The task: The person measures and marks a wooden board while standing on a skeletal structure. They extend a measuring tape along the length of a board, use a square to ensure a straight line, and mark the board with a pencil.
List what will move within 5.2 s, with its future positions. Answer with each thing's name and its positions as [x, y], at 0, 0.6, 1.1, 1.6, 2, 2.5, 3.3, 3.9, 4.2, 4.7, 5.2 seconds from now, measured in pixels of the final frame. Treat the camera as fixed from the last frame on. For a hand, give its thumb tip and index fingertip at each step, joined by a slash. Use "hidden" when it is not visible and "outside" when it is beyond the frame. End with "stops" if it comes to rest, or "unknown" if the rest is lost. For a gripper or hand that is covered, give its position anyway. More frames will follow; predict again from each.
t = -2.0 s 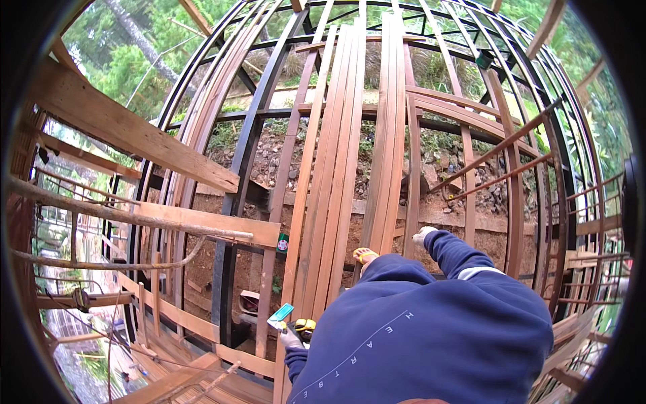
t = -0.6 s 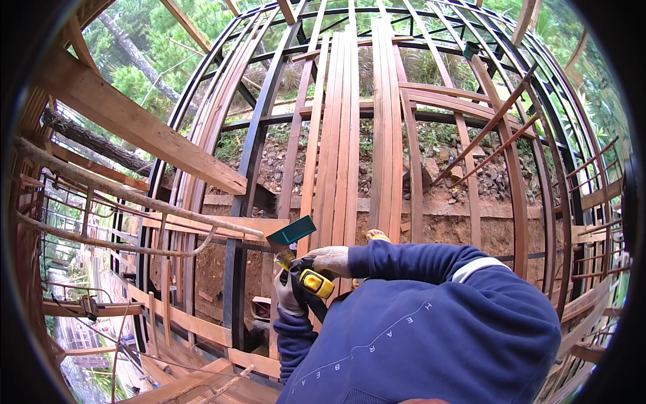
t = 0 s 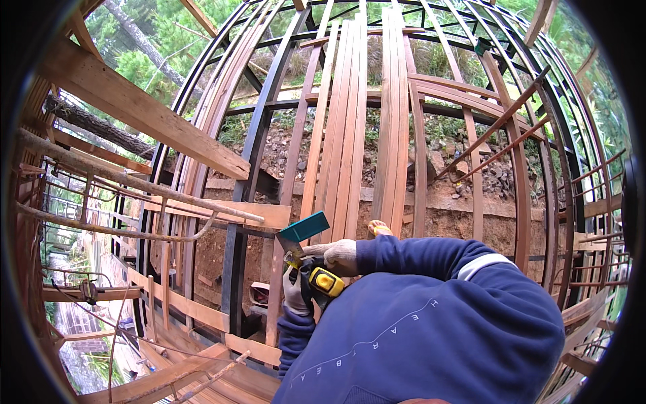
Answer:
try square with teal handle: [300, 230] [302, 236] [300, 233] [321, 243] [311, 243] [308, 242] [292, 296] [313, 330] [307, 366] [306, 390] outside
yellow and black tape measure: [324, 282] [325, 288] [318, 285] [328, 292] [322, 294] [333, 288] [355, 285] [356, 311] [354, 350] [386, 388] outside
pencil: hidden hidden [350, 243] [354, 200] [330, 201] hidden hidden hidden hidden hidden hidden
left hand: [307, 268]/[312, 261] [301, 271]/[315, 267] [302, 266]/[313, 262] [319, 271]/[326, 270] [310, 271]/[321, 270] [319, 265]/[329, 262] [325, 281]/[332, 275] [329, 305]/[336, 298] [331, 349]/[337, 341] [369, 395]/[369, 387] outside
right hand: [329, 269]/[300, 258] [326, 269]/[303, 258] [364, 252]/[350, 252] [363, 217]/[345, 206] [347, 211]/[320, 191] [310, 237]/[314, 251] [300, 267]/[296, 277] [317, 309]/[304, 322] [311, 353]/[301, 362] [298, 382]/[298, 384] [293, 402]/[294, 403]

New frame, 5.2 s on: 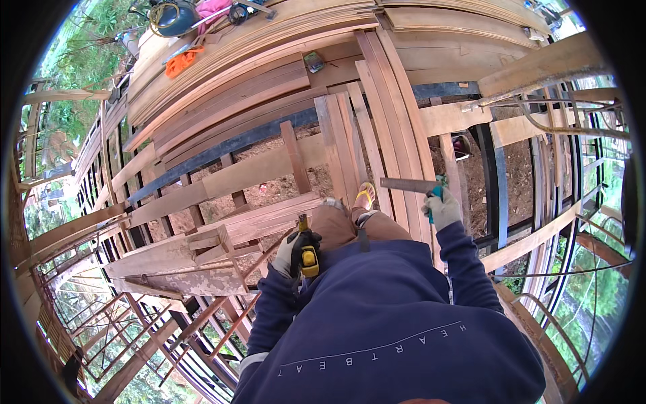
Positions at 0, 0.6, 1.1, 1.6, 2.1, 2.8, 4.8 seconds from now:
try square with teal handle: [422, 188] [361, 70] [360, 101] [376, 102] [373, 105] [352, 127] [327, 97]
yellow and black tape measure: [308, 260] [333, 121] [362, 118] [371, 114] [368, 118] [365, 134] [342, 122]
pencil: hidden hidden [347, 65] [348, 92] [345, 92] [344, 92] [327, 83]
left hand: [308, 232]/[315, 236] [346, 101]/[354, 97] [358, 112]/[360, 109] [368, 113]/[370, 112] [364, 116]/[366, 116] [356, 132]/[358, 131] [331, 122]/[326, 119]
right hand: [432, 198]/[430, 195] [368, 75]/[356, 74] [352, 70]/[350, 71] [355, 93]/[354, 94] [353, 95]/[351, 96] [352, 96]/[351, 95] [337, 85]/[334, 88]

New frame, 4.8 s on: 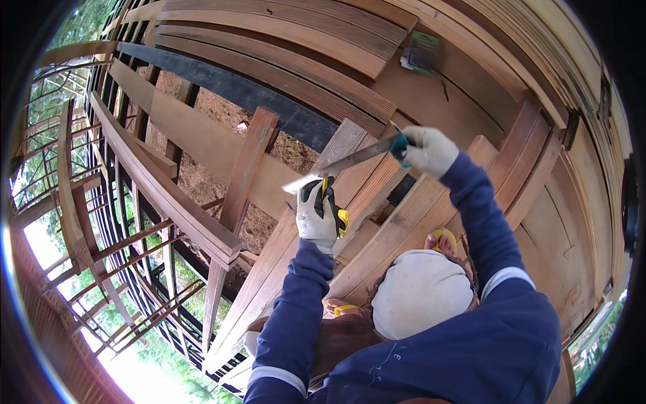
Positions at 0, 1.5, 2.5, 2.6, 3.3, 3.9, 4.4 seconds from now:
try square with teal handle: [363, 156] [348, 141] [321, 164] [318, 165] [344, 149] [355, 151] [359, 150]
yellow and black tape measure: [339, 219] [391, 204] [352, 208] [350, 206] [309, 168] [320, 160] [322, 160]
pencil: [396, 127] [341, 84] [344, 122] [350, 127] [380, 161] [458, 143] [456, 143]
left hand: [324, 199]/[324, 184] [380, 178]/[384, 175] [332, 184]/[336, 175] [329, 184]/[333, 174] [311, 137]/[314, 137] [315, 129]/[315, 130] [314, 128]/[313, 127]
right hand: [406, 153]/[396, 152] [343, 103]/[333, 97] [340, 158]/[339, 139] [345, 161]/[345, 142] [387, 186]/[381, 185] [443, 165]/[452, 141] [443, 164]/[451, 143]

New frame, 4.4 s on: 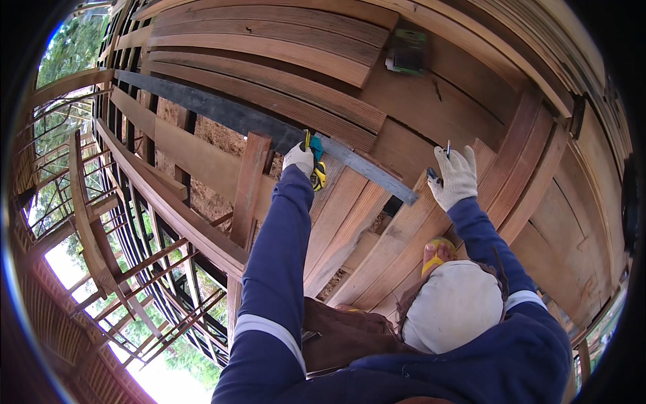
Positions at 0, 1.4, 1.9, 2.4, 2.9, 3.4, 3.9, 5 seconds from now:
try square with teal handle: [353, 162] [356, 162] [357, 161] [357, 161] [354, 160] [341, 211] [293, 268] hidden
yellow and black tape measure: [318, 176] [317, 175] [318, 174] [319, 174] [318, 176] [311, 233] [296, 295] outside
left hand: [307, 146]/[306, 144] [307, 145]/[305, 142] [307, 145]/[306, 143] [309, 144]/[308, 144] [305, 147]/[304, 142] [300, 208]/[298, 194] [270, 280]/[266, 269] outside
right hand: [436, 173]/[442, 151] [435, 173]/[442, 152] [435, 173]/[441, 154] [434, 173]/[441, 154] [435, 174]/[441, 154] [436, 168]/[439, 152] [359, 287]/[359, 278] unknown

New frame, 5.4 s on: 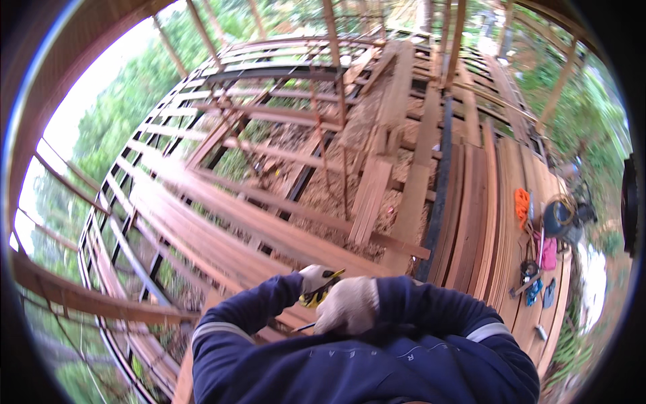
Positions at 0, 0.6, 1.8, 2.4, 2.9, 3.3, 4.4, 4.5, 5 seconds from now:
try square with teal handle: hidden hidden [215, 334] [180, 291] [157, 269] [139, 253] [123, 213] [123, 211] [112, 206]
yellow and black tape measure: [317, 294] [350, 336] [247, 309] [208, 266] [174, 253] [155, 235] [139, 197] [137, 195] [125, 194]
pencil: [304, 327] [352, 284] hidden hidden hidden hidden [150, 146] [149, 146] [140, 156]
left hand: [335, 278]/[337, 279] [358, 313]/[362, 314] [251, 293]/[257, 296] [213, 249]/[219, 256] [176, 241]/[182, 242] [158, 224]/[162, 227] [141, 191]/[143, 191] [139, 190]/[142, 189] [129, 187]/[131, 190]
right hand: [338, 329]/[331, 330] [363, 309]/[352, 299] [260, 257]/[256, 260] [229, 222]/[225, 226] [199, 158]/[195, 159] [176, 166]/[173, 168] [151, 148]/[150, 150] [150, 148]/[149, 150] [141, 156]/[139, 159]

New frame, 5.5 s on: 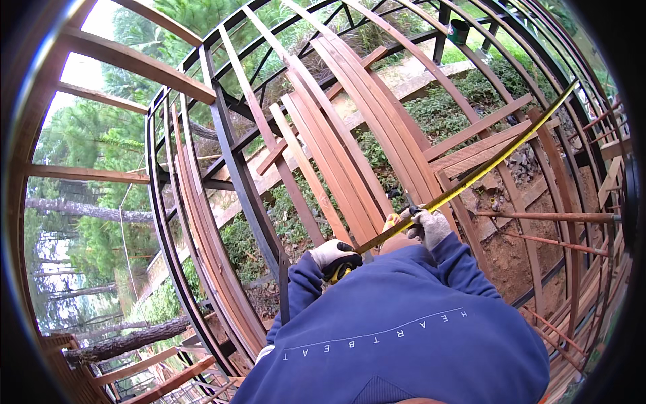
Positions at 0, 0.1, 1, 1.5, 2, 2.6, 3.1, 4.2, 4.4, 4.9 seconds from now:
try square with teal handle: [284, 288] [280, 264] [339, 68] [353, 54] [345, 51] [337, 55] [356, 76] [381, 86] [382, 77] [389, 98]
yellow and black tape measure: [341, 270] [343, 251] [362, 122] [370, 105] [369, 108] [364, 115] [382, 136] [400, 155] [388, 128] [413, 173]
pencil: [409, 200] [419, 184] hidden hidden hidden hidden hidden hidden hidden hidden
left hand: [354, 261]/[356, 261] [359, 241]/[362, 244] [370, 136]/[368, 142] [372, 119]/[369, 121] [368, 121]/[367, 114] [366, 129]/[364, 126] [385, 145]/[382, 143] [408, 169]/[402, 173] [403, 157]/[397, 162] [414, 184]/[419, 198]
right hand: [417, 215]/[408, 215] [426, 200]/[417, 200] [433, 238]/[429, 234] [402, 240]/[401, 236] [403, 226]/[399, 223] [423, 238]/[419, 234] [419, 204]/[418, 198] [442, 217]/[439, 210] [470, 280]/[468, 274] [446, 236]/[449, 231]

